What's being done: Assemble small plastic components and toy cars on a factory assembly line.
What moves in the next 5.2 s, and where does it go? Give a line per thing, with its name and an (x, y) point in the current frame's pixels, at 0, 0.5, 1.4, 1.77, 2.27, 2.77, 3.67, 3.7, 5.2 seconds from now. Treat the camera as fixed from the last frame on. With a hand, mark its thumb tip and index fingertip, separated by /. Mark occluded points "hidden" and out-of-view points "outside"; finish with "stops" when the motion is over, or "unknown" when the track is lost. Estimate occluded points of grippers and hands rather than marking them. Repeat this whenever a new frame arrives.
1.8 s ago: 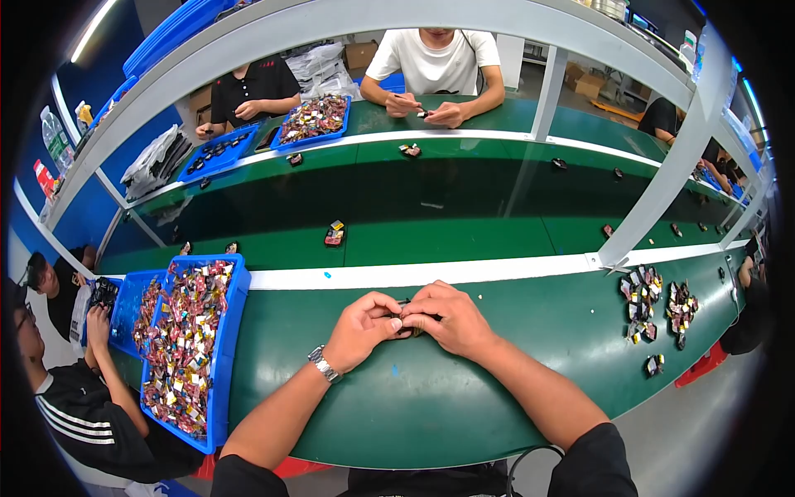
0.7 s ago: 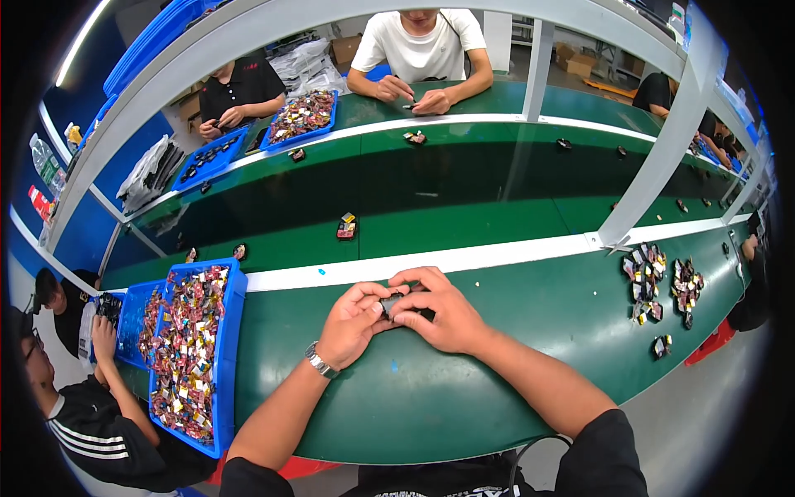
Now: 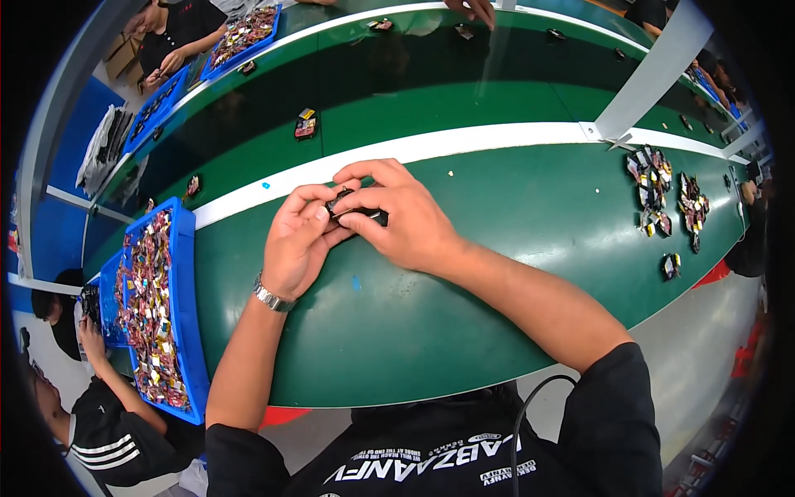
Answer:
black plastic shell with red circuit board: (348, 207) (341, 205) (344, 187) (326, 199) (313, 211) (314, 204) (314, 208) (315, 209) (321, 209)
left hand: (324, 208)/(329, 193) (324, 211)/(328, 198) (327, 215)/(333, 198) (334, 211)/(341, 195) (336, 211)/(345, 195) (342, 213)/(347, 193) (348, 213)/(353, 194) stops
right hand: (349, 221)/(347, 212) (348, 228)/(337, 216) (360, 229)/(344, 214) (361, 220)/(350, 208) (364, 217)/(354, 209) (367, 218)/(366, 219) (367, 215)/(367, 214) stops

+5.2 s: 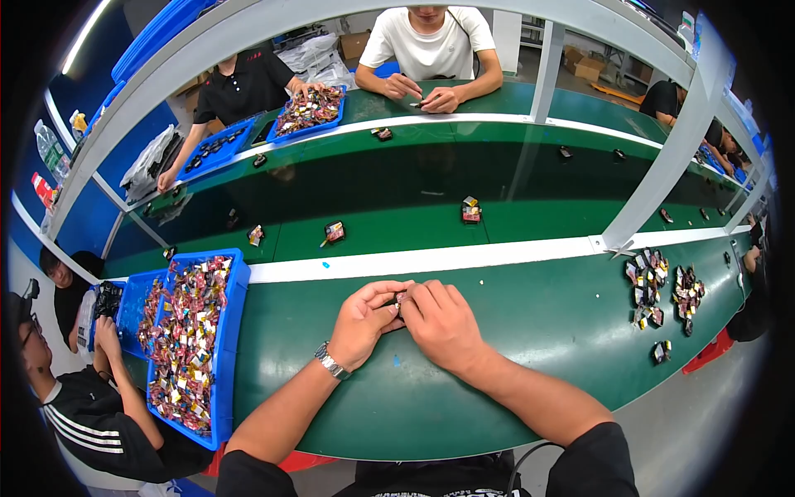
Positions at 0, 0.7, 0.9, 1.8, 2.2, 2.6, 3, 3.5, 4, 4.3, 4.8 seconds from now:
black plastic shell with red circuit board: (401, 302) (406, 308) (405, 303) (535, 220) stops
black plastic shell with red circuit board: (471, 211) (471, 211) (471, 211) (453, 235) (387, 299) (398, 300) (396, 300) (399, 302) (400, 309) (401, 311) (399, 316)
left hand: (395, 306)/(401, 285) (397, 302)/(398, 291) (392, 301)/(393, 283) (384, 262)/(397, 263) (402, 282)/(414, 264) (404, 285)/(415, 263) (402, 284)/(414, 264) (402, 296)/(412, 263) (400, 296)/(405, 272) (401, 293)/(402, 283) (401, 291)/(403, 289)
right hand: (413, 309)/(411, 302) (410, 300)/(408, 287) (414, 289)/(412, 277) (457, 245)/(464, 214) (425, 297)/(416, 271) (420, 290)/(421, 278) (420, 298)/(417, 290) (417, 297)/(416, 290) (417, 299)/(411, 295) stops

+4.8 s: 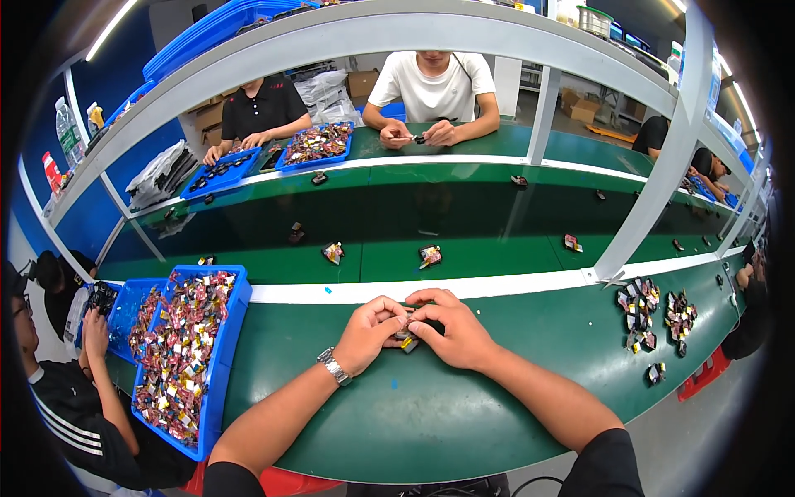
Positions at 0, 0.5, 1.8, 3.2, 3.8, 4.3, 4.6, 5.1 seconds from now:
black plastic shell with red circuit board: (407, 329) (410, 316) (410, 319) (405, 315) (409, 313) (405, 310) (469, 248) (531, 242)
black plastic shell with red circuit board: (430, 256) (430, 256) (430, 256) (430, 256) (430, 256) (430, 256) (430, 256) (517, 252)
left hand: (402, 318)/(404, 316) (398, 315)/(404, 306) (394, 318)/(402, 304) (402, 317)/(405, 300) (403, 321)/(411, 300) (396, 317)/(401, 292) (399, 310)/(405, 287) (422, 343)/(433, 338)
right hand: (414, 328)/(411, 324) (416, 324)/(416, 312) (408, 332)/(401, 321) (417, 320)/(417, 309) (420, 323)/(415, 315) (407, 326)/(406, 304) (459, 254)/(463, 240) (513, 255)/(535, 234)

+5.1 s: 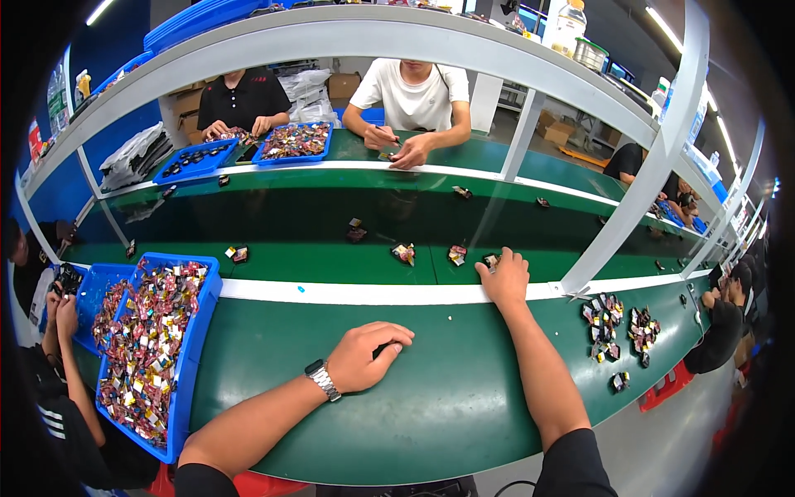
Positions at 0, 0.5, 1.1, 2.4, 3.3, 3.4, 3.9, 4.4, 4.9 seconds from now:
black plastic shell with red circuit board: (492, 262) (390, 341) (399, 329) (433, 325) (434, 319) (437, 319) (472, 320) (456, 314) (440, 313)
left hand: (394, 347)/(404, 342) (373, 313)/(388, 313) (377, 333)/(384, 308) (374, 331)/(383, 317) (366, 327)/(374, 312) (369, 328)/(376, 313) (366, 322)/(360, 308) (378, 331)/(385, 315) (378, 328)/(385, 315)
right hand: (480, 267)/(502, 248) (403, 341)/(398, 291) (398, 341)/(395, 330) (387, 342)/(387, 333) (387, 339)/(383, 328) (388, 339)/(386, 328) (379, 339)/(377, 329) (402, 339)/(397, 330) (401, 338)/(393, 329)

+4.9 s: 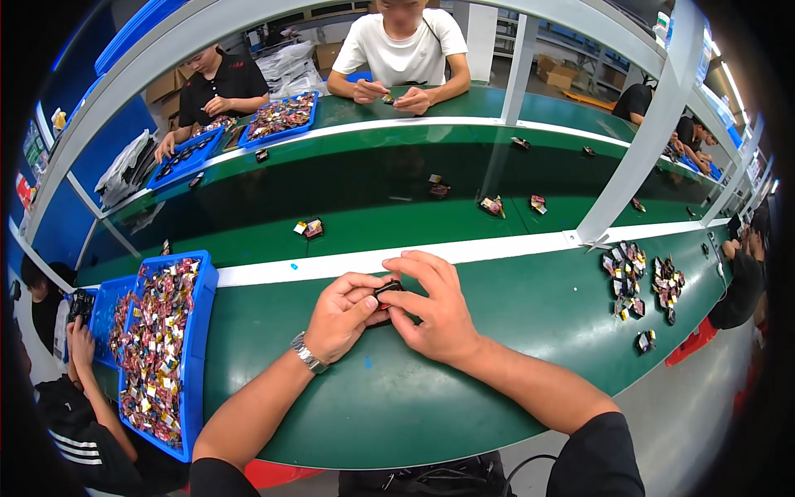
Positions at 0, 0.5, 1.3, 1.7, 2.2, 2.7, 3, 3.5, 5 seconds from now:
black plastic shell with red circuit board: (389, 293) (368, 294) (363, 301) (354, 292) (413, 208) stops
black plastic shell with red circuit board: (492, 206) (492, 206) (492, 206) (492, 206) (492, 206) (533, 202) (447, 276) (400, 349) (400, 349)
black plastic shell with red circuit board: (311, 229) (311, 229) (311, 229) (311, 229) (311, 229) (311, 229) (311, 229) (311, 229) (406, 215)
left hand: (373, 299)/(380, 283) (377, 290)/(386, 275) (381, 292)/(388, 280) (375, 289)/(381, 273) (375, 290)/(379, 263) (380, 297)/(388, 277) (374, 295)/(381, 278) (383, 297)/(390, 281) (353, 269)/(358, 260)
right hand: (398, 307)/(387, 299) (397, 301)/(392, 288) (401, 300)/(391, 290) (387, 301)/(384, 286) (427, 214)/(434, 196) (525, 208)/(540, 189) (450, 290)/(454, 253) (492, 207)/(507, 175) (407, 229)/(417, 200)

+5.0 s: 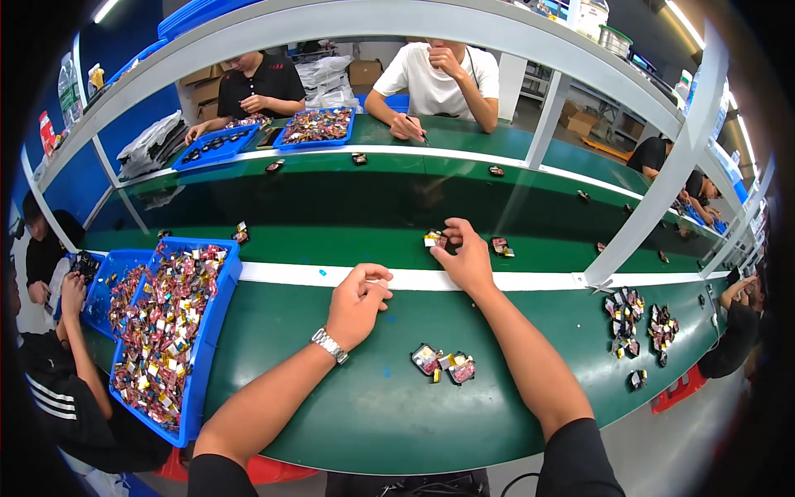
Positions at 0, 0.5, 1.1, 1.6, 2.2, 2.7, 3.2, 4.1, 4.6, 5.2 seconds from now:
black plastic shell with red circuit board: (440, 241) (410, 308) (423, 306) (424, 307) (424, 318) (425, 317) (425, 316) (424, 315) (416, 317) (406, 316)
left hand: (382, 284)/(387, 276) (394, 304)/(408, 283) (405, 338)/(411, 318) (403, 331)/(408, 318) (410, 344)/(409, 328) (417, 345)/(407, 325) (416, 346)/(411, 333) (418, 348)/(407, 331) (402, 333)/(397, 295) (393, 297)/(410, 297)
right hand: (433, 254)/(446, 229) (425, 319)/(400, 301) (423, 323)/(393, 320) (425, 320)/(393, 317) (417, 328)/(389, 330) (421, 332)/(399, 326) (420, 331)/(398, 327) (420, 331)/(400, 327) (422, 329)/(402, 315) (420, 329)/(406, 289)

